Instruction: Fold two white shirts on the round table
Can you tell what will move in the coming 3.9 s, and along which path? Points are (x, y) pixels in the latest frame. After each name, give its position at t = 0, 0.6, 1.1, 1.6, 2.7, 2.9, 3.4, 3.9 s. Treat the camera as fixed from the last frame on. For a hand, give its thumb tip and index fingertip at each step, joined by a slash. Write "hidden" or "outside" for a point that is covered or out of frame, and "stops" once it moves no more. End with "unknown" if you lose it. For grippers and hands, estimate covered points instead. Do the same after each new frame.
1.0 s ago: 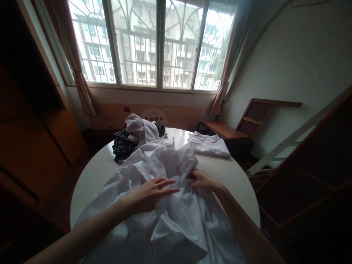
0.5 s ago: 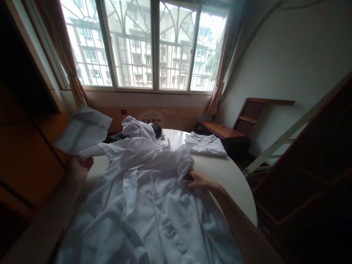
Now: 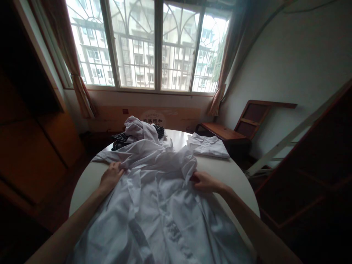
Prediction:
white button-up shirt: (158, 198) (161, 197) (163, 195) stops
left hand: (124, 168)/(122, 164) (131, 175)/(126, 181) (150, 152)/(149, 145) (135, 143)/(133, 137) (162, 157)/(162, 150) (162, 155)/(162, 151) (162, 156)/(164, 153) (163, 154)/(164, 155)

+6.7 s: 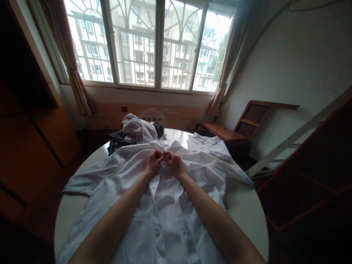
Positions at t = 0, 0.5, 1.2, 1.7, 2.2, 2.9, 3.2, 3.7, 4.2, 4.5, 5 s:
left hand: (163, 157)/(162, 158) (164, 158)/(163, 159) (164, 155)/(161, 157) (164, 156)/(162, 156) (163, 155)/(161, 156) (164, 155)/(161, 156) (164, 156)/(162, 156) (163, 155)/(162, 155) (161, 155)/(163, 154) (158, 156)/(162, 152) (156, 153)/(160, 150)

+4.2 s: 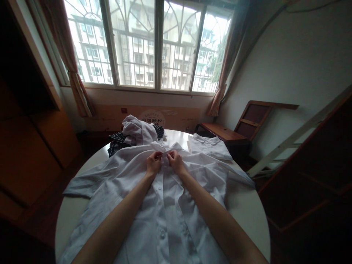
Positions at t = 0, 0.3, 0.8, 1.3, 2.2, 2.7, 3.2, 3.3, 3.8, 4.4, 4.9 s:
left hand: (161, 156)/(163, 155) (158, 157)/(163, 153) (156, 154)/(160, 151) (159, 160)/(163, 162) (163, 167)/(164, 168) (162, 166)/(163, 167) stops
right hand: (168, 155)/(167, 155) (163, 162)/(168, 160) (164, 151)/(165, 154) (161, 148)/(162, 152) (166, 167)/(165, 167) stops

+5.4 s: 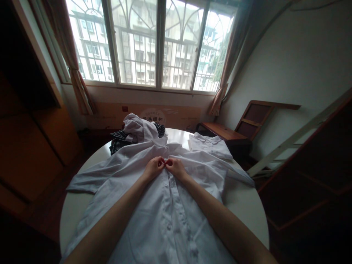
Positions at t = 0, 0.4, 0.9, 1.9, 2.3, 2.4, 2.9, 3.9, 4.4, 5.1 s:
right hand: (166, 165)/(165, 165) (165, 165)/(164, 165) (165, 165)/(164, 165) (166, 165)/(164, 165) (166, 164)/(165, 164) (166, 164)/(165, 164) (165, 164)/(166, 164) (165, 162)/(166, 164) (164, 175)/(165, 175) (164, 183)/(165, 183)

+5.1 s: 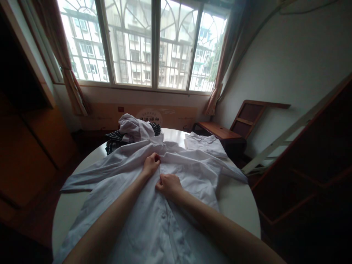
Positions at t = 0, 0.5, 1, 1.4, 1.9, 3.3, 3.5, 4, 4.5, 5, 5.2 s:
left hand: (159, 161)/(161, 159) (160, 182)/(161, 181) (162, 185)/(163, 185) (162, 184)/(162, 185) (162, 184)/(161, 185) (162, 183)/(161, 185) (162, 184)/(160, 185) (162, 184)/(164, 182) (161, 184)/(162, 184) stops
right hand: (160, 182)/(161, 183) (162, 185)/(163, 185) (167, 185)/(166, 186) (166, 179)/(164, 180) (166, 182)/(164, 183) (165, 180)/(166, 186) (165, 182)/(164, 185) stops

